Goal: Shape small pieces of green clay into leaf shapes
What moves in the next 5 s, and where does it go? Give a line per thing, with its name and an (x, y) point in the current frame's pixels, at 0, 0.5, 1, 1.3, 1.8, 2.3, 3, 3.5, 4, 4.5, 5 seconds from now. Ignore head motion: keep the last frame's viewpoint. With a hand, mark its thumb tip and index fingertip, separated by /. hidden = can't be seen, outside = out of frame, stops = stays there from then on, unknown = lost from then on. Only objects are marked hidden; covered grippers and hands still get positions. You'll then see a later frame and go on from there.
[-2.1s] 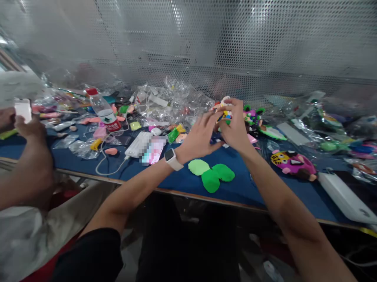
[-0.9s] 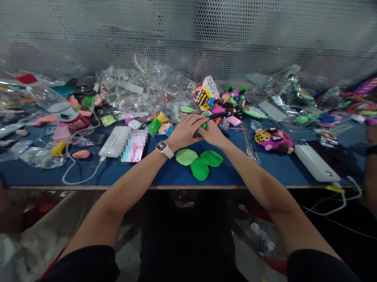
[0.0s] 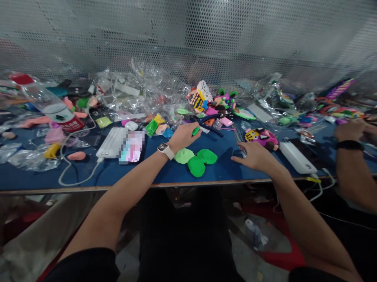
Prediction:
green clay leaf piece: (196, 131) (190, 123) (185, 117) (185, 119) (192, 126) (191, 122) (195, 123) stops
left hand: (200, 130)/(197, 133) (198, 119)/(192, 128) (188, 115)/(187, 114) (187, 113)/(186, 113) (198, 120)/(194, 119) (188, 115)/(193, 117) (196, 117)/(194, 117) (197, 117)/(194, 120) (196, 116)/(192, 126) (197, 116)/(194, 121) (199, 117)/(194, 122)
right hand: (231, 156)/(235, 144) (223, 145)/(222, 138) (192, 119)/(195, 111) (197, 118)/(198, 112) (194, 116)/(193, 117) (197, 112)/(192, 117) (195, 113)/(194, 117) (195, 113)/(195, 118) (195, 116)/(195, 116) (195, 116)/(192, 119) (198, 114)/(194, 118)

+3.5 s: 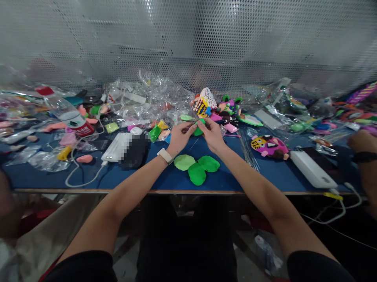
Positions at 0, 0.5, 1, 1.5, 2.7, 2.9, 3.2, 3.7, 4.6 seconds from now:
green clay leaf piece: (199, 128) (199, 128) (196, 131) (197, 130) (198, 127) (194, 121) (196, 119) stops
left hand: (198, 124)/(197, 126) (197, 122)/(194, 132) (198, 122)/(196, 128) (200, 124)/(197, 128) (202, 127)/(193, 134) (195, 121)/(191, 129) (191, 120)/(193, 126) (196, 122)/(194, 126) (195, 121)/(190, 131)

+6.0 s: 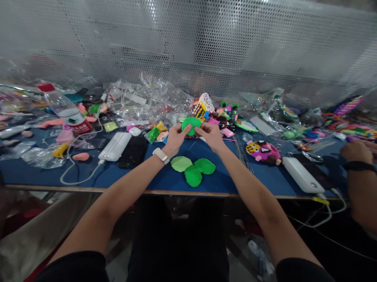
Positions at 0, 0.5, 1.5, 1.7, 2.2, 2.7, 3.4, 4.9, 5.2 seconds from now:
green clay leaf piece: (191, 125) (192, 126) (195, 129) (196, 130) (197, 130) (196, 134) (197, 124) (195, 130) (195, 130)
left hand: (194, 125)/(191, 131) (199, 131)/(194, 132) (195, 124)/(192, 131) (196, 125)/(192, 133) (196, 126)/(192, 132) (198, 126)/(193, 133) (194, 124)/(193, 123) stops
right hand: (193, 128)/(195, 132) (198, 124)/(197, 129) (199, 123)/(197, 124) (195, 127)/(194, 128) (199, 122)/(196, 128) (197, 124)/(196, 130) (201, 121)/(195, 117) (195, 125)/(196, 123) (195, 126)/(195, 123)

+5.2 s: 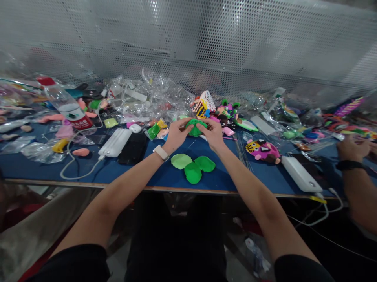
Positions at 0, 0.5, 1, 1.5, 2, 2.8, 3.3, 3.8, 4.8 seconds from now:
left hand: (196, 124)/(195, 121) (195, 123)/(195, 124) (195, 124)/(194, 124) (198, 129)/(194, 127) (199, 128)/(194, 127) (196, 124)/(195, 123) (195, 124)/(196, 124) (192, 119)/(194, 125) (192, 121)/(193, 130)

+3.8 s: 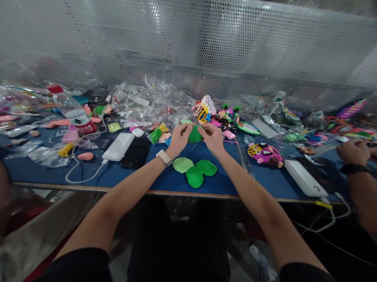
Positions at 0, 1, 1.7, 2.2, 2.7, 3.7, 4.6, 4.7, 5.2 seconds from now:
green clay leaf piece: (194, 134) (195, 136) (195, 132) (195, 131) (197, 131) (200, 130) (203, 128) stops
left hand: (194, 124)/(196, 130) (194, 126)/(195, 134) (192, 126)/(192, 129) (191, 124)/(190, 129) (194, 126)/(193, 127) (196, 128)/(194, 128) (197, 131)/(197, 131) (199, 135)/(198, 131) (200, 136)/(198, 129)
right hand: (197, 128)/(198, 128) (198, 129)/(198, 129) (192, 133)/(197, 136) (193, 132)/(198, 136) (196, 130)/(196, 129) (198, 128)/(197, 128) (200, 124)/(200, 125) (202, 123)/(201, 126) (200, 124)/(198, 128)

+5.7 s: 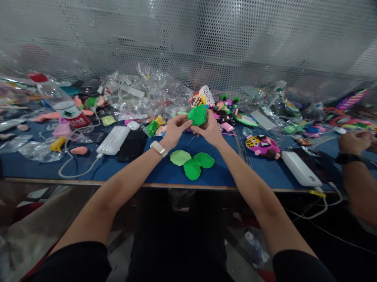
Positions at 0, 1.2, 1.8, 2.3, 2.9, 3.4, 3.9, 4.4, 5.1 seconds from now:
green clay leaf piece: (198, 115) (196, 114) (197, 116) (195, 117) (195, 118) (192, 122) stops
left hand: (194, 121)/(190, 118) (195, 123)/(191, 117) (199, 128)/(195, 113) (200, 130)/(196, 119) (199, 128)/(194, 123) (194, 122)/(189, 127) (195, 123)/(191, 127) (195, 121)/(187, 127) (194, 119)/(189, 126)
right hand: (191, 125)/(196, 110) (195, 125)/(196, 107) (197, 122)/(195, 113) (197, 121)/(193, 115) (198, 118)/(195, 119) (196, 120)/(196, 124) (193, 122)/(193, 124) (192, 123)/(194, 125) (190, 125)/(191, 122)

